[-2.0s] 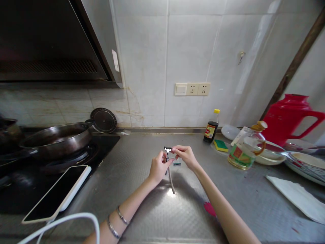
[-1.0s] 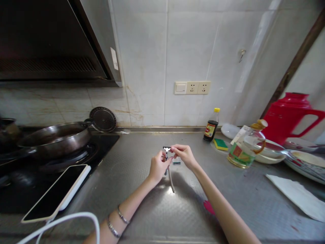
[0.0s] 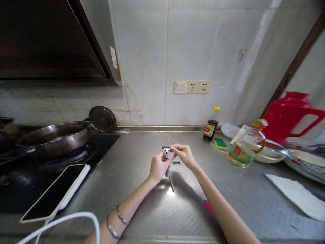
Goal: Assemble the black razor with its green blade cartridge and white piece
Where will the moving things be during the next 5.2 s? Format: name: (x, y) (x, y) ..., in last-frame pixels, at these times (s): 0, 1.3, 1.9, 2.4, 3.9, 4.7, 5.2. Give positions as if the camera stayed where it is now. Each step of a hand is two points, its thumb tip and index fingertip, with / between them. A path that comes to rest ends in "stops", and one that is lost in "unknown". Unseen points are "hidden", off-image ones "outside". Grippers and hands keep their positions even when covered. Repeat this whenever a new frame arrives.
black and silver razor handle: (167, 159) (166, 159) (165, 158) (158, 157) (165, 163) (162, 164) (161, 164)
green and black blade cartridge: (167, 147) (167, 147) (167, 146) (158, 140) (163, 152) (161, 155) (160, 155)
green and black blade cartridge: hidden hidden hidden hidden (160, 160) (153, 154) (154, 153)
left hand: (175, 157)/(167, 161) (174, 156)/(166, 161) (173, 155)/(168, 159) (160, 143)/(164, 148) (158, 162)/(157, 162) (149, 156)/(149, 157) (150, 155)/(151, 155)
right hand: (171, 148)/(169, 151) (172, 148)/(169, 151) (172, 148)/(169, 149) (164, 158)/(165, 165) (166, 165)/(169, 171) (163, 168)/(166, 169) (162, 168)/(165, 169)

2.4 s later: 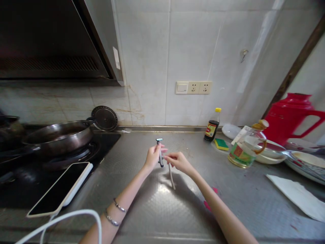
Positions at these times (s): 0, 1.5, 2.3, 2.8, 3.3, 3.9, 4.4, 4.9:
black and silver razor handle: (160, 155) (167, 161) (164, 163) (163, 163) (168, 170) stops
green and black blade cartridge: (159, 140) (164, 151) (163, 155) stops
green and black blade cartridge: hidden (161, 159) (154, 153) (155, 152) (163, 151) (173, 159) (172, 159) (174, 156)
left hand: (161, 143)/(165, 147) (159, 161)/(158, 162) (151, 156)/(151, 156) (152, 154)/(152, 155) (160, 153)/(160, 154) (171, 162)/(171, 161) (171, 161)/(171, 159) (168, 157)/(169, 153)
right hand: (165, 157)/(166, 164) (167, 164)/(170, 170) (164, 167)/(167, 168) (163, 167)/(166, 169) (174, 151)/(174, 157) (176, 158)/(175, 159) (174, 159)/(174, 161) (176, 156)/(175, 158)

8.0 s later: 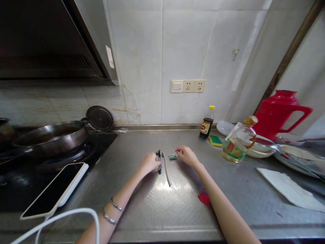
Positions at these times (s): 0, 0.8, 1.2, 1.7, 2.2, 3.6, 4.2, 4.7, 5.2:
black and silver razor handle: (159, 163) (159, 159) (164, 152) (190, 153) (194, 159) (195, 159) (196, 159) stops
green and black blade cartridge: (158, 153) (158, 152) (163, 142) (187, 143) (191, 150) stops
white toothbrush: (166, 169) (166, 169) (166, 169) (169, 170) (169, 168) (199, 157) (204, 161) stops
left hand: (161, 162)/(157, 165) (161, 164)/(158, 164) (166, 159)/(164, 160) (172, 165)/(168, 169) (170, 169)/(166, 170) (191, 165)/(189, 167) (198, 168)/(196, 167) (199, 166)/(197, 166) (174, 158)/(172, 149)
right hand: (178, 152)/(175, 153) (176, 151)/(173, 151) (164, 152)/(166, 157) (188, 150)/(191, 156) (192, 155)/(195, 158) (197, 153)/(200, 159) (202, 156)/(206, 161) (200, 156)/(203, 161) (201, 150)/(206, 156)

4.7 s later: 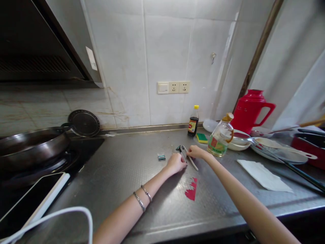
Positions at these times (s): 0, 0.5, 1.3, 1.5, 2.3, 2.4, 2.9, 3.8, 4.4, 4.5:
green and black blade cartridge: (161, 156) (162, 157) (164, 157) (171, 158) (194, 153) stops
clear plastic cartridge case: (161, 157) (161, 155) (163, 156) (170, 157) (194, 153) stops
left hand: (186, 164)/(184, 164) (163, 159)/(161, 150) (164, 162)/(161, 154) (169, 164)/(167, 155) (161, 159)/(159, 149) (160, 159)/(158, 149) (153, 157)/(152, 151) (147, 161)/(145, 154) stops
right hand: (187, 154)/(191, 158) (188, 148)/(193, 154) (174, 157)/(171, 150) (174, 166)/(169, 152) (197, 158)/(191, 151) (197, 158)/(191, 151) (190, 151)/(187, 145) (159, 159)/(158, 153) (165, 154)/(162, 148) (171, 148)/(169, 145)

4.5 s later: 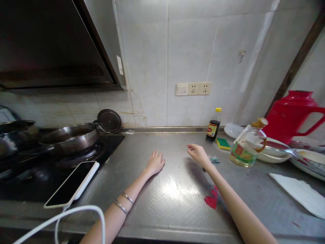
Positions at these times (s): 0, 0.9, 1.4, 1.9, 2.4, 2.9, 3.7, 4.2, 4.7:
black and silver razor handle: (202, 160) (196, 155) (193, 152) (176, 156) (165, 161) stops
green and black blade cartridge: (196, 151) (191, 146) (189, 142) (172, 146) (163, 150) stops
white toothbrush: (211, 165) (211, 165) (211, 165) (211, 165) (211, 165) (209, 163) (209, 162) (200, 156) (181, 158)
left hand: (164, 160)/(162, 154) (163, 160)/(162, 154) (169, 155)/(170, 156) (180, 154)/(175, 162) (166, 157)/(166, 158) (168, 158)/(165, 160) (159, 150)/(158, 154) (168, 151)/(166, 156) (182, 155)/(179, 161)

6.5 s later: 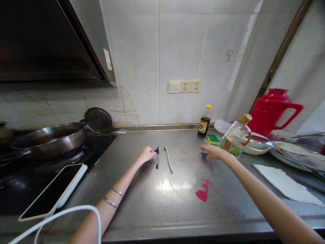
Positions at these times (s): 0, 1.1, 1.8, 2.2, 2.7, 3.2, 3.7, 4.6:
black and silver razor handle: (157, 158) (157, 158) (158, 155) (156, 150) (162, 147) (167, 152) (166, 155) (165, 159)
green and black blade cartridge: (157, 149) (157, 149) (157, 149) (155, 144) (163, 140) (168, 141) (163, 146) (156, 153)
green and black blade cartridge: (204, 154) (176, 154) stops
clear plastic cartridge case: (204, 155) (176, 154) stops
left hand: (155, 154)/(154, 158) (157, 156)/(156, 162) (159, 161)/(156, 162) (158, 156)/(155, 159) (162, 151)/(163, 157) (168, 155)/(163, 163) (153, 142)/(159, 147) (157, 144)/(165, 146)
right hand: (208, 158)/(202, 152) (179, 160)/(174, 153) (178, 151)/(174, 149) (173, 150)/(169, 149) (167, 145)/(163, 149) (167, 143)/(164, 148) (164, 145)/(163, 152) (162, 150)/(163, 156)

